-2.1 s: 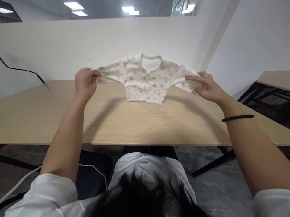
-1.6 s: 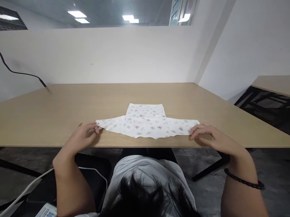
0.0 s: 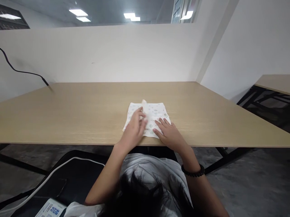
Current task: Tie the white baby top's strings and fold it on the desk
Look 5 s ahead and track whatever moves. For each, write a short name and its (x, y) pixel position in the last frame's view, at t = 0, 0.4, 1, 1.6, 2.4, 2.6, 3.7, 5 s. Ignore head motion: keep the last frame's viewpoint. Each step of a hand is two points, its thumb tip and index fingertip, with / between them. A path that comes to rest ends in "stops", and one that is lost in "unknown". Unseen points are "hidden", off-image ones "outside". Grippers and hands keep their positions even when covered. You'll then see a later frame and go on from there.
white patterned baby top: (149, 119) (147, 120) (148, 121) (150, 133) (149, 119) (151, 119) (150, 120) (145, 124)
left hand: (145, 122)/(144, 117) (134, 137)/(129, 120) (134, 149)/(137, 130) (126, 140)/(134, 139) (132, 121)/(128, 113) (132, 120)/(134, 115) (149, 125)/(139, 116) (127, 119)/(131, 112)
right hand: (154, 131)/(154, 123) (156, 127)/(157, 127) (159, 135)/(159, 127) (181, 143)/(175, 142) (169, 122)/(171, 116) (169, 123)/(168, 119) (160, 129)/(162, 121) (162, 126)/(161, 119)

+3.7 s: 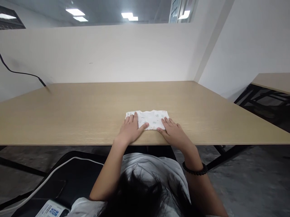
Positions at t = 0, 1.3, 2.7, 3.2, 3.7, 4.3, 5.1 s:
white patterned baby top: (149, 119) (144, 123) (143, 123) (142, 122) (142, 123) (142, 124) (148, 123)
left hand: (148, 125)/(138, 115) (126, 118)/(130, 112) (127, 119)/(128, 115) (123, 115)/(125, 109) (130, 113)/(128, 112) (122, 119)/(123, 114) (152, 128)/(146, 115)

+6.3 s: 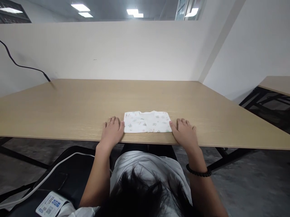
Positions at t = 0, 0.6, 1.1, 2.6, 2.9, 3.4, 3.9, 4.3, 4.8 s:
white patterned baby top: (147, 122) (148, 123) (148, 124) (147, 179) (147, 180) (149, 178) (149, 181) (147, 181) (152, 177)
left hand: (122, 122)/(120, 120) (127, 126)/(124, 118) (144, 142)/(139, 123) (142, 166)/(146, 167) (145, 171)/(146, 170) (145, 165)/(137, 170) (148, 184)/(151, 182) (145, 184)/(134, 176) (151, 177)/(152, 177)
right hand: (171, 122)/(175, 121) (171, 126)/(174, 126) (156, 130)/(161, 120) (157, 169)/(150, 168) (155, 170)/(154, 173) (164, 166)/(164, 168) (155, 180)/(148, 176) (152, 181)/(141, 173) (155, 170)/(154, 173)

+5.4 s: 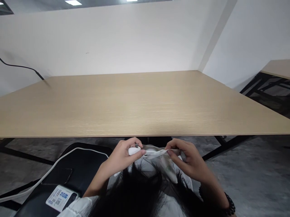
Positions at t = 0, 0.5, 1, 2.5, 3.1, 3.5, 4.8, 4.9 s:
white patterned baby top: (156, 159) (155, 162) (152, 163) (150, 166) (152, 169) (155, 168) (148, 115) (148, 115)
left hand: (146, 153)/(142, 152) (139, 156)/(143, 161) (149, 160)/(152, 157) (140, 153)/(141, 150) (128, 156)/(117, 157) (121, 162)/(114, 168) (108, 103)/(106, 98) (118, 105)/(118, 99)
right hand: (168, 152)/(166, 155) (166, 155)/(161, 152) (155, 155)/(153, 157) (166, 159)/(162, 157) (173, 150)/(175, 153) (207, 164)/(208, 166) (175, 104)/(172, 100) (168, 105)/(166, 102)

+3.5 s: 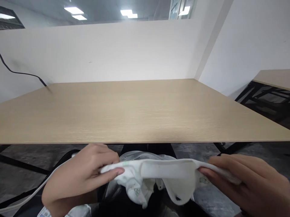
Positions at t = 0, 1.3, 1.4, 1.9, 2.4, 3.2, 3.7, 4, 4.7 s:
white patterned baby top: (154, 175) (147, 121) stops
left hand: (122, 168)/(114, 175) (109, 109)/(107, 105) (119, 111)/(119, 105) (141, 111)/(137, 113) (144, 109)/(140, 111) (146, 111)/(147, 111) stops
right hand: (205, 170)/(205, 172) (173, 111)/(171, 107) (167, 111)/(164, 108) (144, 110)/(152, 111) (150, 113)/(154, 113) (151, 109)/(154, 110) (150, 110)/(152, 111) (150, 111)/(150, 110) (150, 111)/(148, 111)

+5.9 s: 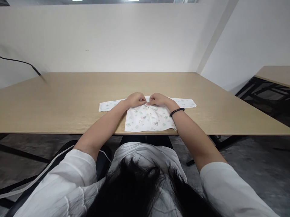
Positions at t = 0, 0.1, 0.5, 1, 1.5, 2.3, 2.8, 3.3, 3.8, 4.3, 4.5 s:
left hand: (145, 104)/(146, 104) (145, 103)/(145, 104) (148, 107)/(143, 108) (149, 110)/(148, 109) (148, 111)/(145, 110) (149, 111)/(147, 108) (149, 111)/(147, 109) stops
right hand: (147, 107)/(153, 104) (146, 106)/(153, 104) (149, 113)/(155, 109) (153, 112)/(153, 108) (149, 109)/(152, 110) stops

